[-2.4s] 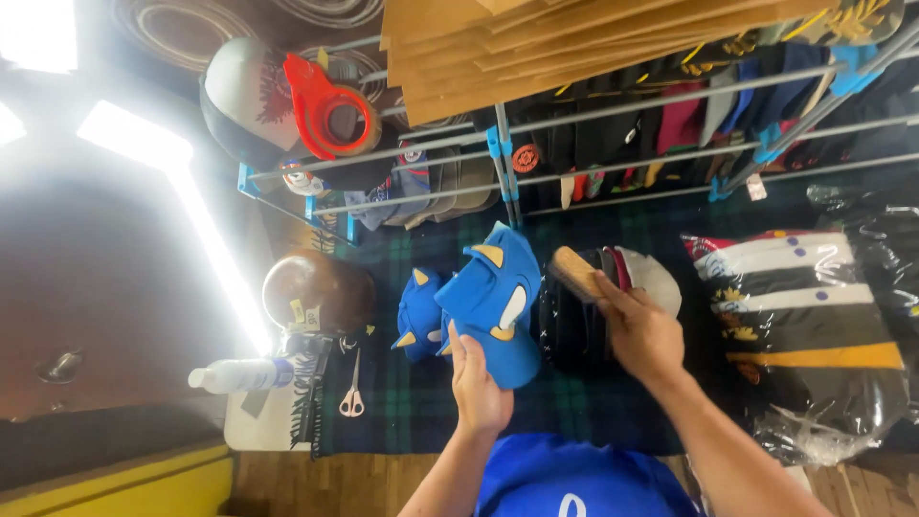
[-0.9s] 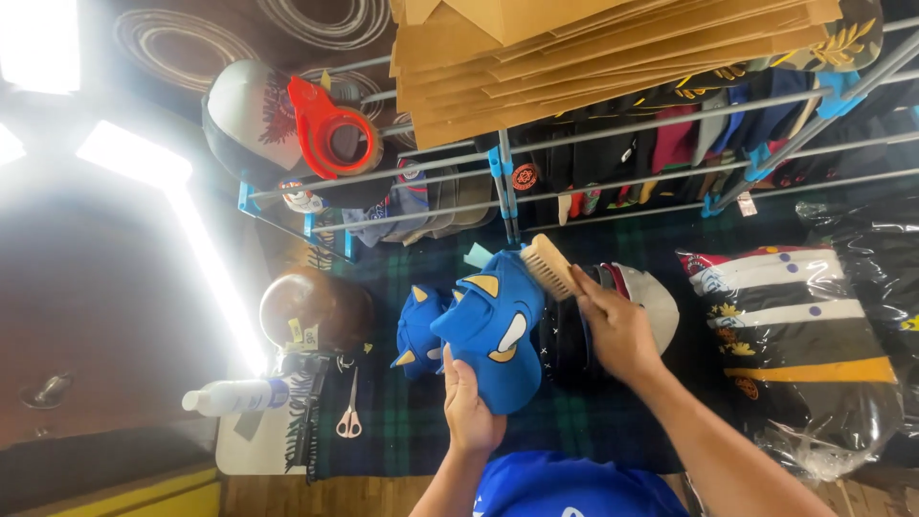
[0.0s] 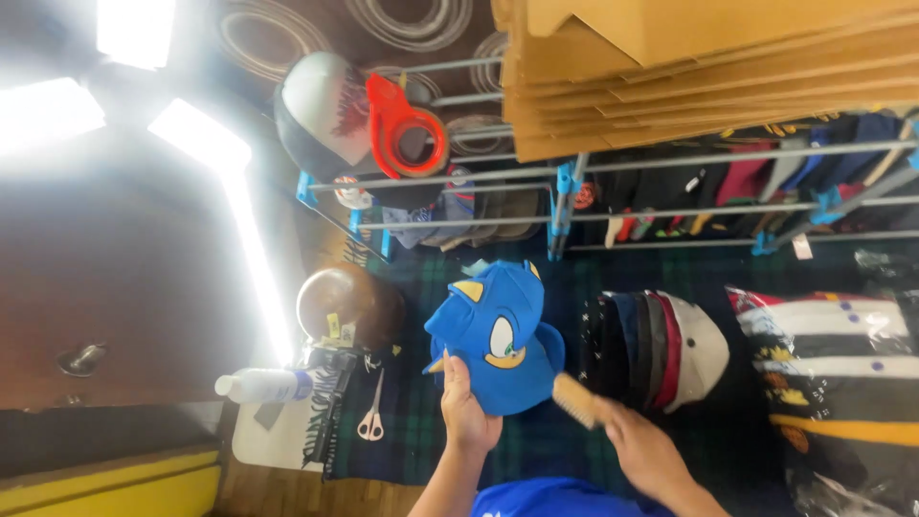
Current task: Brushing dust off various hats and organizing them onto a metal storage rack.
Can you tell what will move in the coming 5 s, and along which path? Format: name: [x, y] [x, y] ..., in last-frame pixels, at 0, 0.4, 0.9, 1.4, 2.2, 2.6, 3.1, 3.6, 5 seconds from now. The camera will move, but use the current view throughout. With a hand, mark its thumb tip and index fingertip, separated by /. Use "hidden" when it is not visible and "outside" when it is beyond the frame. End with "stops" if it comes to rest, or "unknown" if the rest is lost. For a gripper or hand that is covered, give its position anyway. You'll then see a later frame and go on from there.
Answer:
wooden cleaning brush: [580, 404] [566, 430] [559, 419] [559, 419] [559, 419] [559, 419] [576, 431] [608, 404] [666, 303]
blue Sonic cap: [491, 333] [487, 323] [456, 232] [381, 183] [384, 194] stops
blue Sonic cap: [550, 346] [550, 346] [550, 346] [550, 346] [550, 346] [550, 346] [523, 366] [526, 366] [573, 359]
left hand: [447, 359]/[459, 328] [457, 340]/[447, 325] [422, 298]/[407, 284] [304, 169]/[306, 165] [310, 153]/[315, 154] [381, 285]/[377, 289] [515, 370]/[514, 363] [536, 379]/[538, 363] [606, 397]/[613, 367]
right hand: [609, 428]/[595, 399] [574, 421]/[573, 412] [493, 241]/[499, 219] [423, 125]/[443, 109] [428, 167]/[439, 156] [536, 350]/[542, 347] [588, 450]/[580, 415] [610, 423]/[616, 396] [673, 323]/[671, 304]

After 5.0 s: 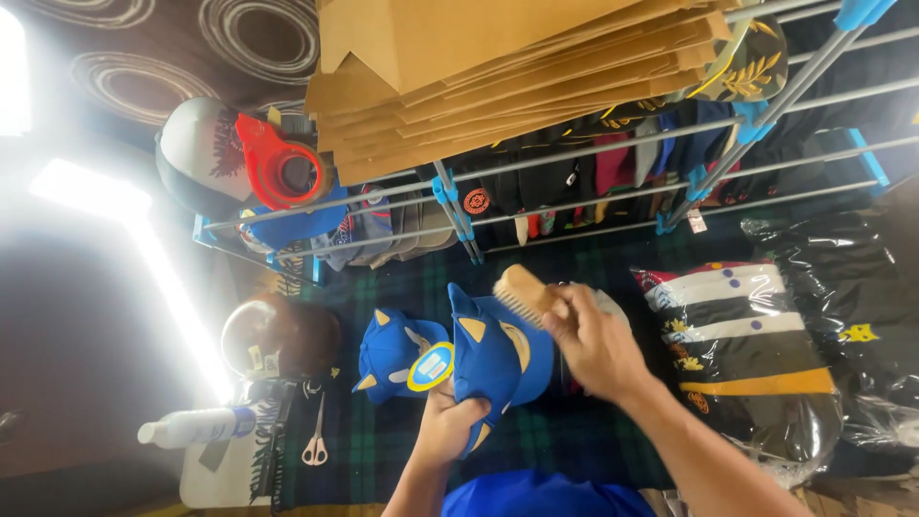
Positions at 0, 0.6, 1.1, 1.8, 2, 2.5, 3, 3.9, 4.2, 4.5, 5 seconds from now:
wooden cleaning brush: [533, 297] [511, 306] [538, 392] [511, 378] [501, 325] [537, 354] [553, 365] [579, 352] [540, 372] [496, 375] [428, 385]
blue Sonic cap: [497, 359] [505, 375] [474, 351] [493, 352] [512, 384] [485, 365] [474, 353] [480, 384] [448, 379] [444, 355] [374, 348]
left hand: [493, 394]/[501, 364] [491, 410]/[497, 362] [446, 367]/[449, 321] [459, 352]/[480, 340] [460, 365]/[478, 350] [427, 348]/[457, 332] [406, 340]/[440, 317] [385, 375]/[431, 349] [428, 478]/[441, 390] [424, 411]/[424, 389] [329, 391]/[332, 360]
right hand: [547, 315]/[554, 296] [527, 313]/[523, 295] [552, 417]/[549, 377] [532, 402]/[530, 363] [518, 349]/[518, 305] [558, 383]/[562, 344] [571, 395]/[577, 378] [549, 380]/[562, 373] [511, 400]/[519, 381] [474, 399]/[483, 382] [433, 410]/[438, 367]

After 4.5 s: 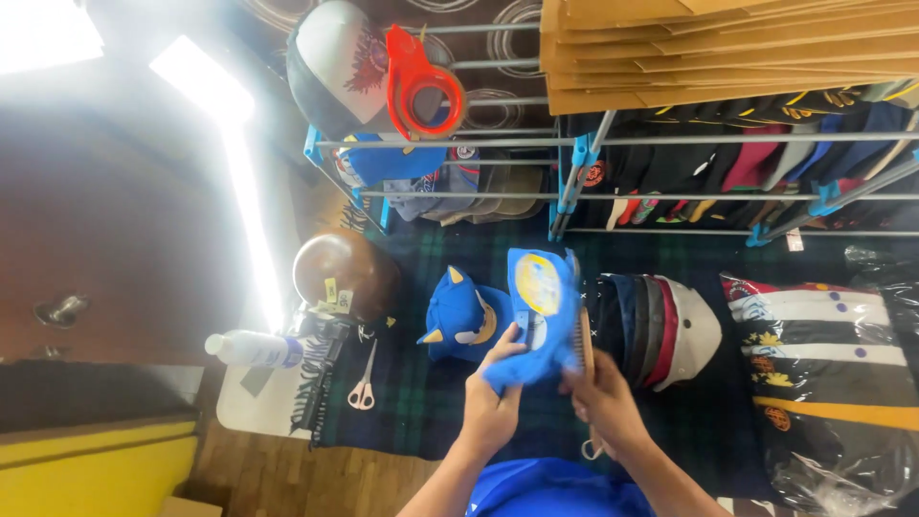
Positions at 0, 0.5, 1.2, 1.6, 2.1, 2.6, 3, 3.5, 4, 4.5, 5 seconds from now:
wooden cleaning brush: [584, 349] [528, 348] [472, 341] [537, 359] [534, 395] stops
blue Sonic cap: [538, 319] [487, 297] [474, 268] [459, 282] [468, 268] [450, 197] [454, 178] [396, 164] [393, 157] stops
blue Sonic cap: [465, 316] [465, 316] [465, 316] [465, 316] [465, 316] [465, 316] [465, 316] [460, 305] [466, 308] [500, 328] [531, 310]
left hand: [522, 371]/[527, 349] [447, 331]/[451, 301] [425, 291]/[470, 281] [411, 294]/[424, 279] [450, 289]/[448, 269] [424, 305]/[428, 296] [425, 332]/[426, 324] [447, 338]/[431, 321] [456, 337]/[438, 317] [480, 329]/[493, 314] [497, 326]/[507, 312]
right hand: [566, 368]/[569, 354] [539, 371]/[543, 329] [478, 358]/[487, 331] [546, 379]/[553, 356] [515, 324]/[528, 303] [486, 189]/[492, 162] [489, 162]/[488, 144] [463, 145]/[468, 136] [463, 192]/[475, 172] [527, 340]/[529, 328] [571, 354]/[554, 363]

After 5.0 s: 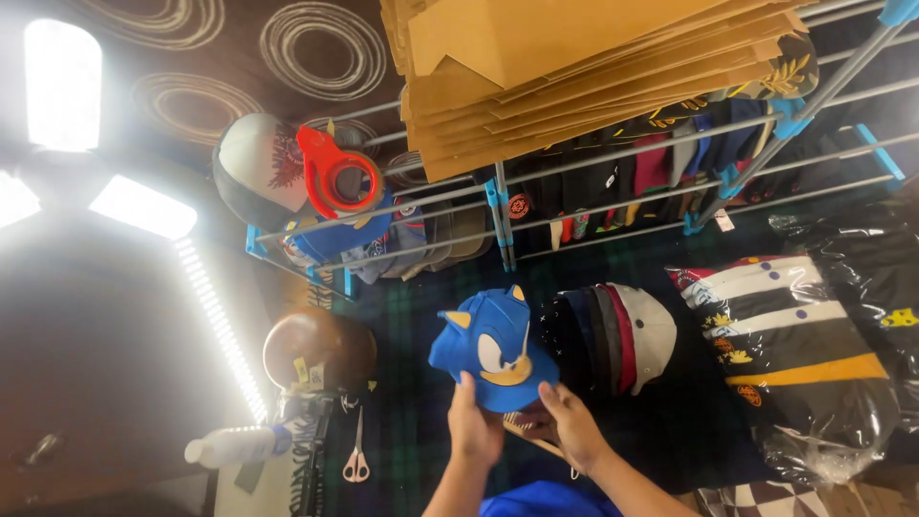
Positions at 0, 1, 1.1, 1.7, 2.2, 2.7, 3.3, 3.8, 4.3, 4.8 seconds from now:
wooden cleaning brush: [528, 432] [589, 404] [579, 400] [514, 352] [596, 269] [578, 282] [617, 317] [585, 349] [594, 347] [625, 293]
blue Sonic cap: [492, 349] [476, 382] [481, 383] [511, 314] [514, 323] [518, 321] [514, 303] [522, 309] [520, 312] [517, 327]
left hand: [465, 372]/[475, 355] [451, 403]/[460, 393] [456, 403]/[468, 392] [485, 357]/[500, 333] [491, 341]/[501, 327] [503, 332]/[516, 313] [468, 319]/[504, 285] [474, 340]/[522, 300] [467, 340]/[509, 302] [454, 349]/[504, 306]
right hand: [541, 382]/[529, 394] [613, 426]/[617, 425] [605, 424]/[596, 415] [549, 372]/[544, 356] [624, 298]/[620, 272] [604, 312]/[598, 290] [650, 341]/[638, 318] [610, 367]/[600, 344] [613, 360]/[606, 339] [650, 319]/[641, 292]

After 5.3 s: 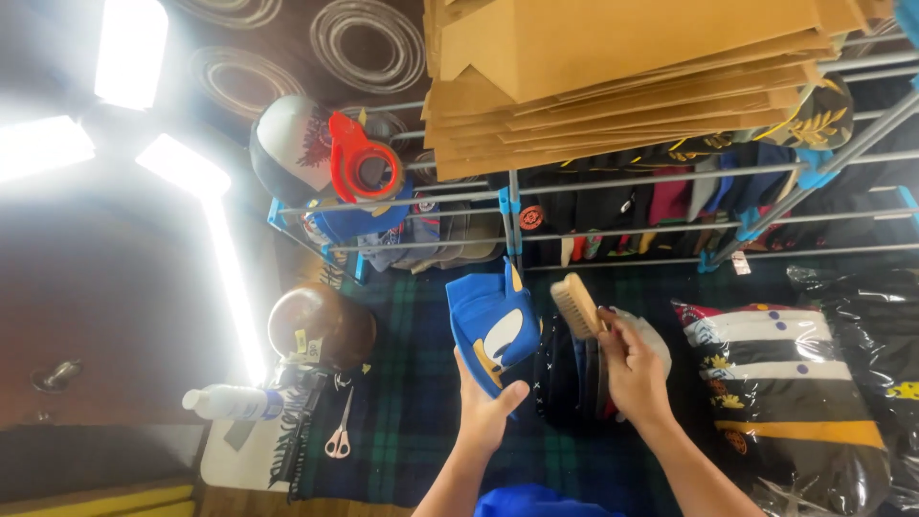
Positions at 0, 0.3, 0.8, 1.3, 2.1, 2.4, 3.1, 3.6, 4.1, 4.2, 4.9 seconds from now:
wooden cleaning brush: [580, 310] [558, 344] [529, 442] stops
blue Sonic cap: [494, 330] [477, 336] [440, 340] [459, 346] [403, 226] [394, 228] [365, 220] stops
black cap with white crosses: [554, 376] [554, 376] [554, 376] [554, 376] [554, 376] [554, 376] [554, 376] [554, 376] [554, 376] [554, 347] [498, 363]
left hand: [523, 381]/[480, 324] [490, 385]/[466, 324] [480, 388]/[446, 334] [432, 394]/[440, 389] [425, 420]/[425, 409] [429, 405]/[430, 394] [375, 238]/[334, 207] [390, 277]/[347, 239] [546, 376]/[553, 377] [547, 367]/[549, 369] [406, 359]/[454, 334]
right hand: [604, 335]/[600, 315] [575, 361]/[569, 347] [533, 448]/[530, 440] [501, 361]/[518, 338] [435, 200]/[439, 189] [429, 194]/[437, 186] [393, 185]/[419, 167] [398, 267]/[403, 236] [546, 382]/[544, 363] [560, 380]/[560, 362] [546, 381]/[546, 366]

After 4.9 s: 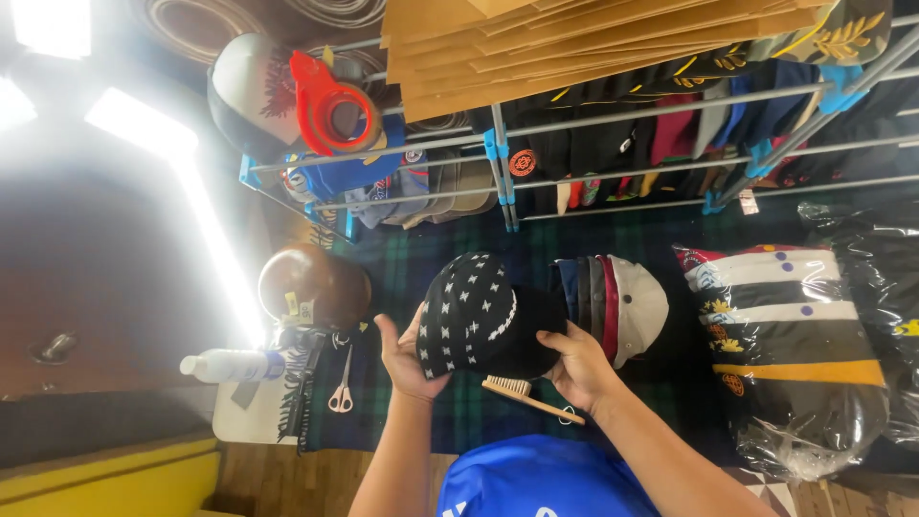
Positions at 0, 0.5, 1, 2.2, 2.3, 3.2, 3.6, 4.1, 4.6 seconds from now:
wooden cleaning brush: [521, 395] [511, 390] [533, 377] [561, 315] [510, 349] [534, 338] [470, 300] [518, 285] [457, 306]
black cap with white crosses: [485, 317] [445, 316] [415, 315] [439, 303] [445, 306] [443, 306] [487, 304] [447, 320] [465, 325]
left hand: [391, 318]/[440, 290] [426, 337]/[456, 321] [367, 326]/[418, 302] [378, 307]/[433, 294] [384, 306]/[441, 295] [388, 310]/[445, 292] [439, 322]/[466, 311] [432, 317]/[448, 298] [441, 325]/[456, 307]
right hand: [534, 333]/[535, 318] [518, 385]/[516, 389] [542, 400]/[545, 381] [564, 329]/[565, 326] [530, 343]/[530, 346] [545, 345]/[541, 340] [487, 325]/[478, 304] [529, 310]/[524, 295] [482, 321]/[473, 297]

